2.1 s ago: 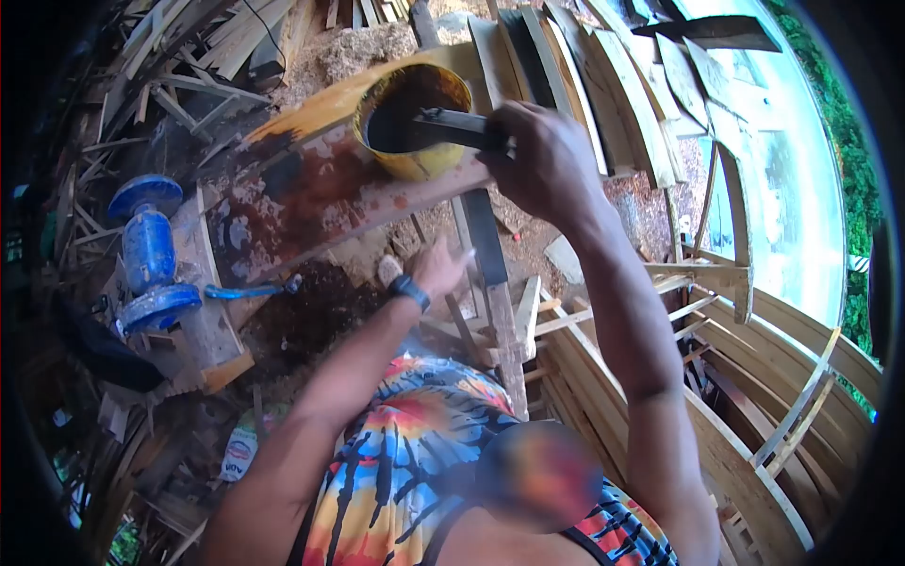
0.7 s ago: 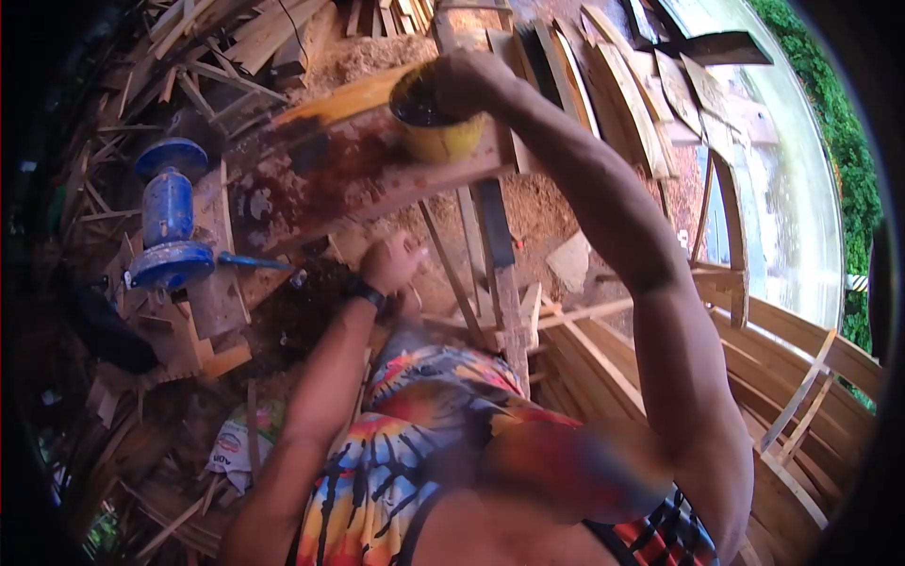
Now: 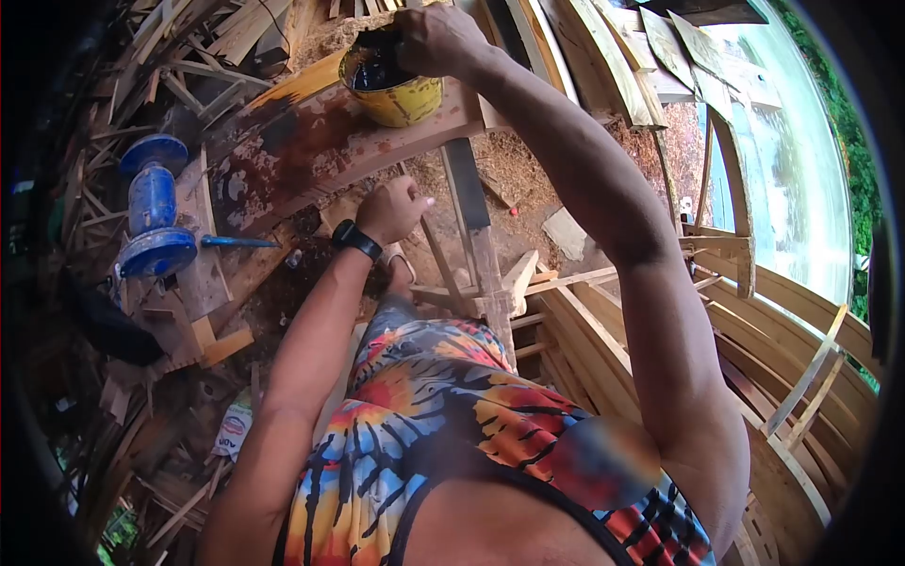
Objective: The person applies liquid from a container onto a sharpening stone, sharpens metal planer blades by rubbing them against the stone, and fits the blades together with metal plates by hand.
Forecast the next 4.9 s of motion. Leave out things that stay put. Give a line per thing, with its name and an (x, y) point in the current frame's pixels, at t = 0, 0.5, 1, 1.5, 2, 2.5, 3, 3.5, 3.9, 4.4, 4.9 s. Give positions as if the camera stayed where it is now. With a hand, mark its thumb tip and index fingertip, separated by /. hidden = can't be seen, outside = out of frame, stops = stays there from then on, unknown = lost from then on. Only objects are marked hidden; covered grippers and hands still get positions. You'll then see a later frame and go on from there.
dark metal planer blade and plate assembly: (385, 42) (488, 175) (462, 186) (456, 179) (446, 166) (444, 159) (451, 176) (462, 193) (461, 193) (466, 188) (465, 169)
left hand: (430, 199)/(412, 193) (436, 217)/(411, 180) (452, 199)/(438, 178) (459, 187)/(431, 177) (450, 172)/(423, 161) (449, 163)/(423, 162) (457, 177)/(428, 176) (465, 196)/(440, 191) (461, 198)/(438, 193) (465, 198)/(446, 190) (461, 184)/(445, 176)
right hand: (400, 39)/(409, 37) (505, 188)/(504, 179) (479, 194)/(477, 176) (468, 188)/(477, 169) (460, 178)/(469, 158) (456, 170)/(462, 150) (464, 183)/(470, 160) (472, 199)/(477, 171) (470, 196)/(476, 170) (473, 197)/(482, 170) (466, 181)/(479, 150)

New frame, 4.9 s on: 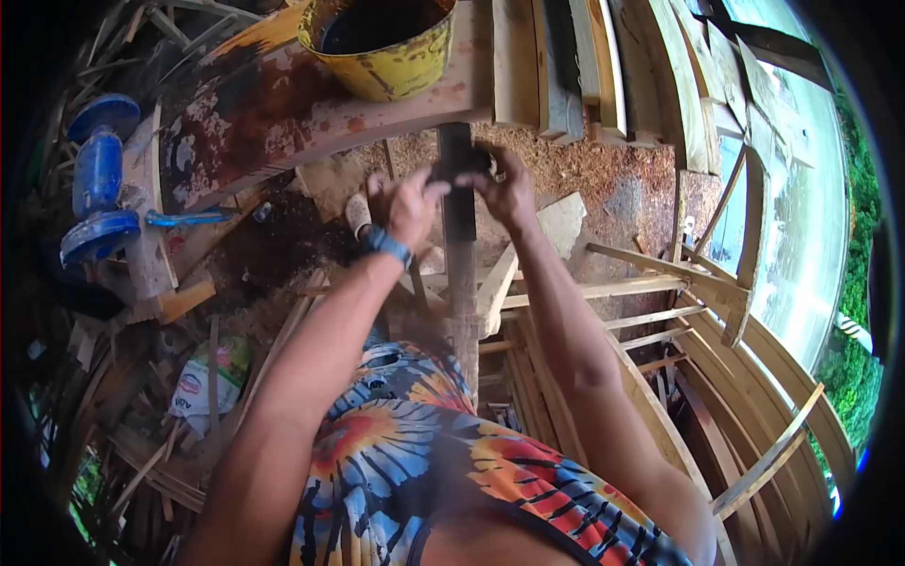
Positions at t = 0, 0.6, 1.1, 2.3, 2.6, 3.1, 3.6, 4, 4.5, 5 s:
dark metal planer blade and plate assembly: (458, 166) (473, 162) (474, 202) (460, 168) (446, 147) (440, 161) (439, 194) (439, 183) (440, 202) (431, 175)
left hand: (449, 186)/(431, 169) (450, 177)/(442, 160) (450, 205)/(447, 189) (444, 181)/(430, 157) (444, 158)/(421, 133) (441, 171)/(411, 154) (436, 205)/(410, 187) (433, 193)/(407, 179) (437, 213)/(413, 198) (432, 182)/(405, 164)
right hand: (456, 181)/(481, 143) (467, 175)/(495, 147) (468, 209)/(503, 188) (463, 188)/(486, 164) (451, 165)/(474, 141) (447, 176)/(467, 147) (446, 212)/(464, 181) (444, 203)/(462, 173) (447, 221)/(463, 189) (436, 192)/(456, 165)

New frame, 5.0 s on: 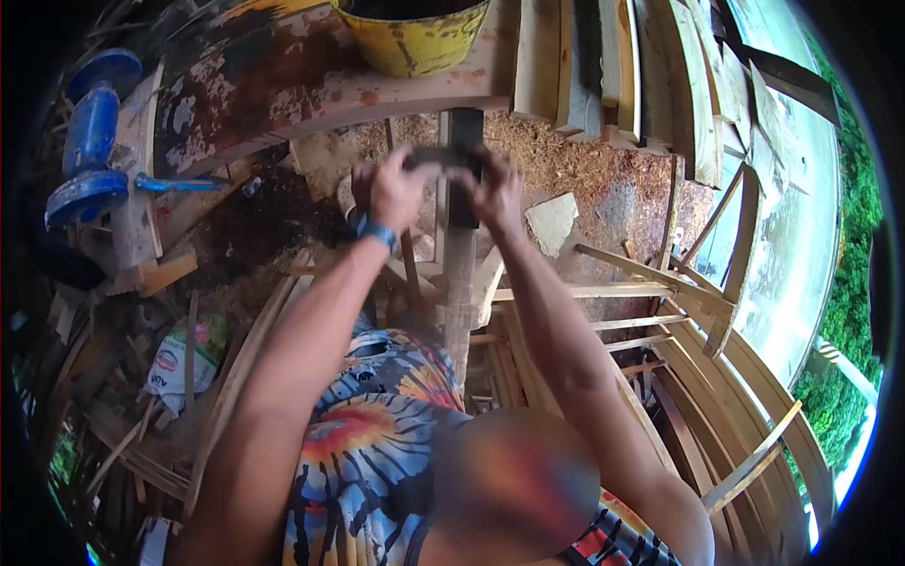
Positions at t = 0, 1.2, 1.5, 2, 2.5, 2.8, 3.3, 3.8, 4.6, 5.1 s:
dark metal planer blade and plate assembly: (441, 158) (457, 164) (458, 186) (466, 182) (483, 141) (479, 193) (478, 160) (451, 131) (446, 138) (444, 127)
left hand: (444, 165)/(416, 144) (453, 173)/(428, 157) (456, 200)/(433, 177) (456, 193)/(443, 173) (473, 149)/(458, 129) (462, 203)/(450, 185) (455, 175)/(445, 157) (435, 144)/(423, 126) (445, 145)/(422, 130) (432, 136)/(409, 125)
right hand: (444, 176)/(466, 151) (460, 175)/(482, 148) (464, 205)/(484, 173) (473, 199)/(493, 168) (483, 153)/(510, 131) (477, 206)/(505, 179) (471, 176)/(501, 151) (463, 156)/(482, 134) (454, 153)/(472, 130) (454, 138)/(468, 119)

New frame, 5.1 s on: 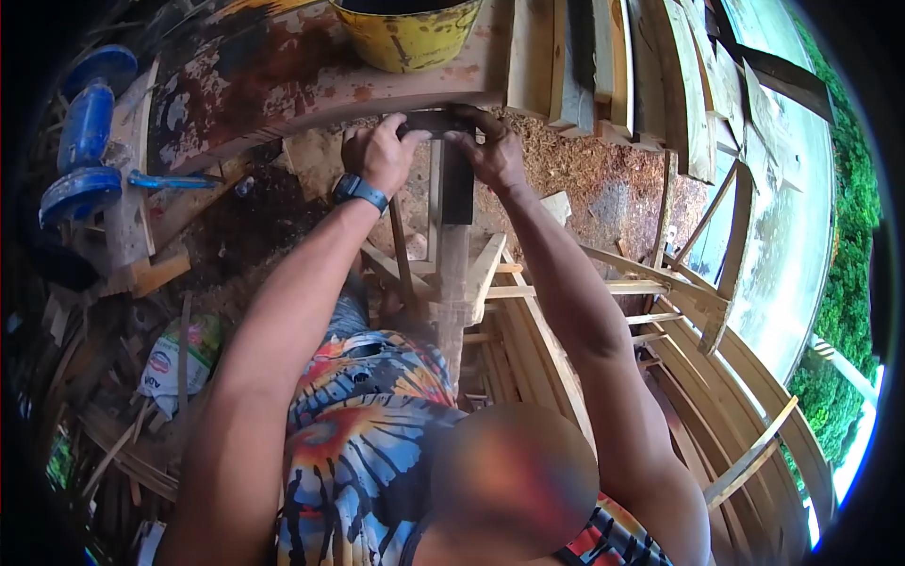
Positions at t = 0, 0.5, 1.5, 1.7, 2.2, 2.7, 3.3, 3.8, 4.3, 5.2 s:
dark metal planer blade and plate assembly: (437, 123) (444, 147) (472, 183) (482, 126) (490, 154) (498, 168) (437, 264) (469, 261) (513, 333) (515, 327)
left hand: (425, 132)/(402, 121) (444, 160)/(417, 149) (451, 192)/(446, 175) (464, 135)/(457, 121) (460, 159)/(458, 142) (475, 161)/(470, 109) (420, 216)/(429, 221) (441, 222)/(439, 224) (500, 299)/(476, 300) (504, 318)/(483, 334)
right hand: (447, 134)/(461, 115) (457, 158)/(470, 132) (467, 188)/(494, 165) (476, 142)/(501, 126) (478, 164)/(510, 147) (507, 171)/(521, 165) (438, 306)/(485, 287) (475, 280)/(485, 257) (516, 351)/(517, 337) (517, 329)/(517, 310)

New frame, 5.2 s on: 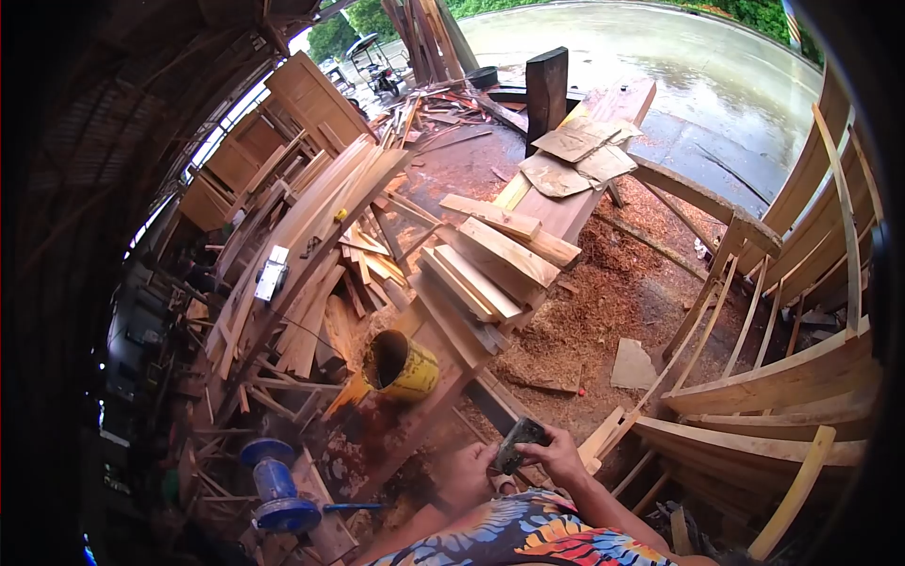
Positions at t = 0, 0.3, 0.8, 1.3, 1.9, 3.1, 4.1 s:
dark metal planer blade and plate assembly: (518, 444) (523, 440) (521, 445) (521, 442) (524, 445) (489, 463) (444, 464)
left hand: (497, 443)/(503, 458) (506, 439)/(509, 444) (507, 445)/(509, 449) (507, 438)/(510, 440) (503, 442)/(507, 446) (473, 455)/(475, 454) (428, 439)/(435, 443)
right hand: (518, 444)/(518, 438) (519, 445)/(521, 435) (521, 451)/(521, 439) (523, 446)/(523, 436) (527, 451)/(525, 441) (495, 472)/(491, 460) (446, 471)/(451, 459)

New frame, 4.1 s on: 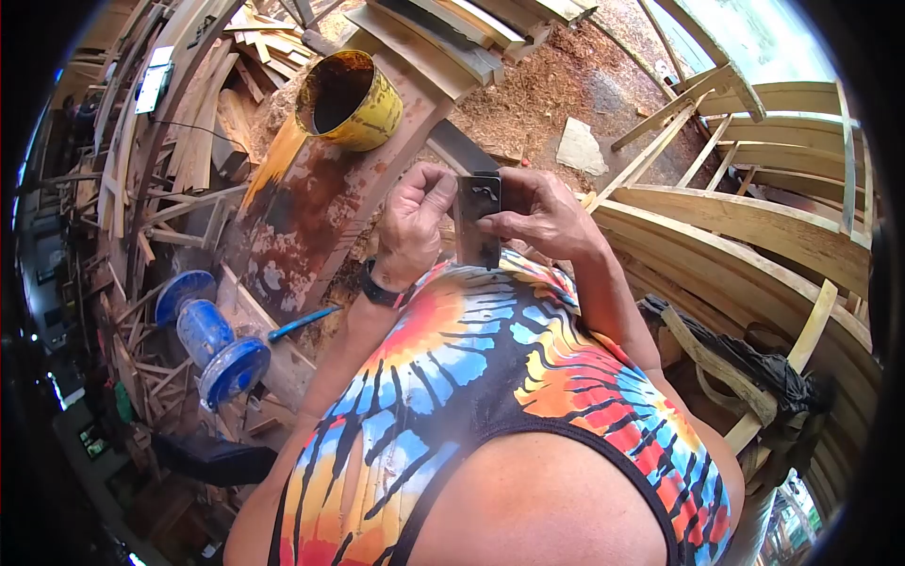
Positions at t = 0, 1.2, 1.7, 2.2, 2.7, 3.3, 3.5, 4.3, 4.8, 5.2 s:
dark metal planer blade and plate assembly: (478, 216) (465, 189) (460, 197) (460, 206) (457, 208) (462, 200) (460, 196) (465, 193) (460, 195) (456, 190)
left hand: (450, 177)/(458, 184) (444, 160)/(475, 167) (445, 175)/(450, 166) (448, 186)/(447, 174) (449, 186)/(442, 176) (447, 179)/(446, 168) (444, 178)/(450, 166) (438, 184)/(445, 161) (428, 188)/(442, 159) (429, 188)/(443, 158)
right hand: (486, 227)/(482, 209) (455, 201)/(465, 165) (465, 216)/(462, 169) (464, 227)/(460, 179) (472, 223)/(462, 186) (473, 216)/(467, 178) (472, 213)/(466, 171) (468, 224)/(463, 179) (471, 220)/(462, 177) (477, 218)/(467, 176)

